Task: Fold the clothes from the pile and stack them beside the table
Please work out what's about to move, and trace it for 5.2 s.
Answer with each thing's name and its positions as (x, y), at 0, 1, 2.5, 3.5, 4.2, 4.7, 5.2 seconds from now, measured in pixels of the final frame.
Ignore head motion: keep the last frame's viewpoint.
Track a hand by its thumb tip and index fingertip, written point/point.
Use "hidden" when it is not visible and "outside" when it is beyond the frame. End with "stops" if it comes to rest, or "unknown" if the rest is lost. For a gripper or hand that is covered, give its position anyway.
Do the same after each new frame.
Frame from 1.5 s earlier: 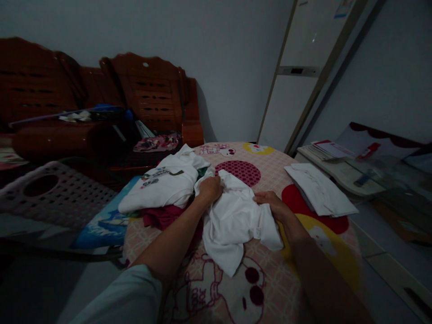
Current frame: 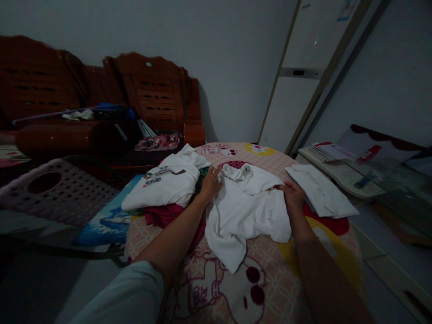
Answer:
plain white collared shirt: (244, 207) (246, 208) (249, 194) (249, 196) (250, 191) (252, 191) (255, 193)
left hand: (221, 183)/(222, 166) (218, 180)/(213, 175) (225, 187)/(226, 179) (225, 187)/(227, 180) (228, 190)/(230, 183) stops
right hand: (280, 186)/(283, 184) (276, 185)/(277, 185) (283, 195)/(285, 189) (275, 174)/(275, 172) (278, 187)/(283, 190) (287, 190)/(290, 185) (303, 193)/(307, 185)

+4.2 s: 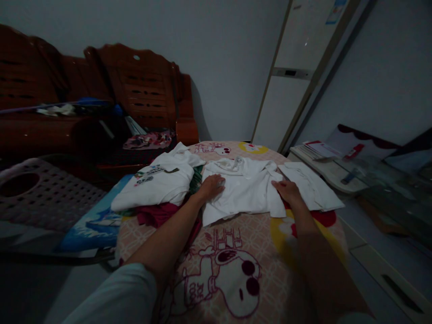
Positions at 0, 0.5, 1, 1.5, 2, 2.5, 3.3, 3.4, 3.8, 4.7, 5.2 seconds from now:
plain white collared shirt: (244, 189) (246, 189) (249, 191) (248, 188) (248, 188) (248, 188) (248, 188) (248, 188) (250, 188) (247, 196) (252, 207)
left hand: (222, 188)/(225, 181) (222, 187)/(224, 180) (221, 185)/(225, 178) (242, 232)/(247, 215) (244, 208)/(245, 206) (238, 193)/(237, 194) (239, 199)/(233, 201) (241, 198)/(236, 199) (245, 205)/(246, 199) (251, 246)/(248, 233) (223, 188)/(220, 190)
right hand: (271, 184)/(275, 187) (280, 187)/(283, 182) (294, 190)/(298, 181) (271, 194)/(267, 194) (270, 193)/(267, 194) (259, 200)/(251, 186) (258, 201)/(258, 203) (258, 201)/(258, 204) (258, 200)/(258, 202) (286, 208)/(278, 209) (260, 213)/(264, 218)

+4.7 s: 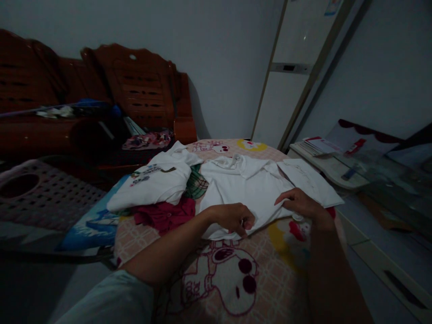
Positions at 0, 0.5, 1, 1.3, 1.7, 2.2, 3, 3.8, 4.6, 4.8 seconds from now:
plain white collared shirt: (244, 193) (249, 205) (255, 205) (256, 205) (257, 205) (251, 207) (248, 209) (242, 212) (242, 211) (245, 209)
left hand: (247, 244)/(245, 231) (220, 186)/(217, 188) (216, 191)/(216, 185) (216, 190)/(219, 181) (212, 190)/(217, 189) (203, 193)/(203, 193) (222, 190)/(224, 180) (223, 191)/(225, 181) (225, 191)/(230, 182) (224, 191)/(230, 182)
right hand: (283, 205)/(276, 206) (256, 210)/(261, 216) (208, 242)/(206, 237) (204, 238)/(204, 233) (215, 212)/(219, 221) (201, 240)/(197, 242) (239, 182)/(236, 181) (230, 166)/(228, 163) (227, 158)/(223, 152) (238, 160)/(234, 157)

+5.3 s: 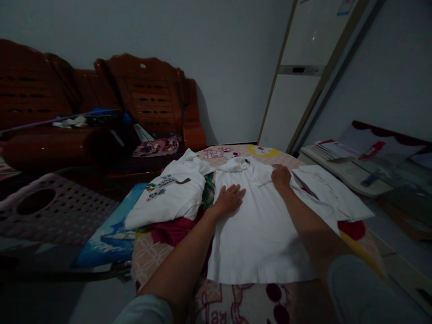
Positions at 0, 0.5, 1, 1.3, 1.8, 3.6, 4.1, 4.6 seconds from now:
plain white collared shirt: (265, 220) (265, 220) (265, 217) (269, 217) (271, 215) (282, 215) (291, 213) (290, 212)
left hand: (240, 201)/(245, 191) (240, 201)/(246, 191) (240, 201)/(246, 191) (239, 200)/(242, 189) (219, 189)/(216, 182) (229, 174)/(231, 168) (251, 182)/(254, 170) (255, 193)/(258, 172)
right hand: (276, 171)/(273, 167) (280, 174)/(283, 170) (282, 176)/(283, 170) (301, 199)/(299, 199) (238, 245)/(231, 241) (249, 247)/(238, 250) (268, 253)/(275, 260) (267, 247)/(277, 259)

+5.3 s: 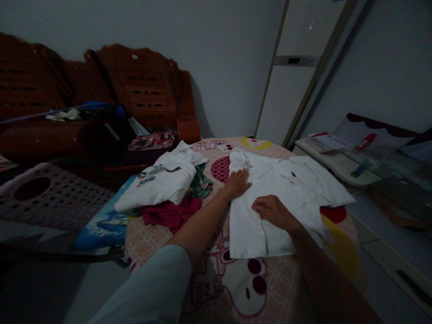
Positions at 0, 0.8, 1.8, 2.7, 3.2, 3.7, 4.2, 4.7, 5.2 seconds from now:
plain white collared shirt: (275, 198) (270, 202) (273, 201) (274, 201) (259, 197) (256, 199) (255, 199) (254, 201) (251, 202)
left hand: (250, 184)/(249, 173) (251, 185)/(251, 175) (231, 174)/(234, 167) (237, 165)/(238, 164) unknown
right hand: (253, 207)/(255, 214) (266, 154)/(263, 147) (224, 237)/(227, 235) (235, 237)/(232, 237) (219, 235)/(213, 234) (230, 224)/(228, 227) (286, 199)/(287, 201) (282, 201)/(292, 206) (263, 204)/(269, 210)

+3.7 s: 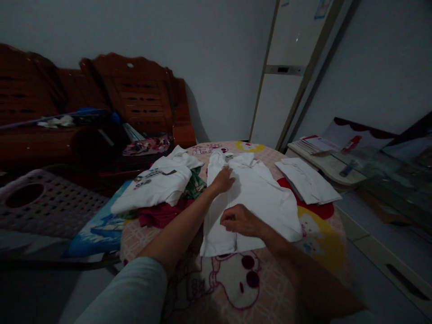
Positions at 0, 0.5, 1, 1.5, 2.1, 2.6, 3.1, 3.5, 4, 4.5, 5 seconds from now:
plain white collared shirt: (250, 200) (249, 200) (248, 202) (245, 202) (245, 207) (245, 207) (244, 203) (242, 202) stops
left hand: (232, 179)/(232, 171) (239, 191)/(235, 180) (239, 191)/(236, 181) (240, 192)/(236, 181) (240, 192)/(236, 181) (241, 193)/(237, 182) (241, 192)/(238, 181) (240, 191)/(238, 181) (253, 207)/(259, 199) stops
right hand: (225, 223)/(223, 227) (278, 199)/(279, 200) (273, 200)/(283, 204) (256, 204)/(262, 209) (252, 170)/(252, 170) (246, 160)/(245, 161) (255, 183)/(257, 186) (268, 220)/(262, 220) (280, 210)/(280, 212) (290, 232)/(283, 219) (292, 232)/(282, 215)

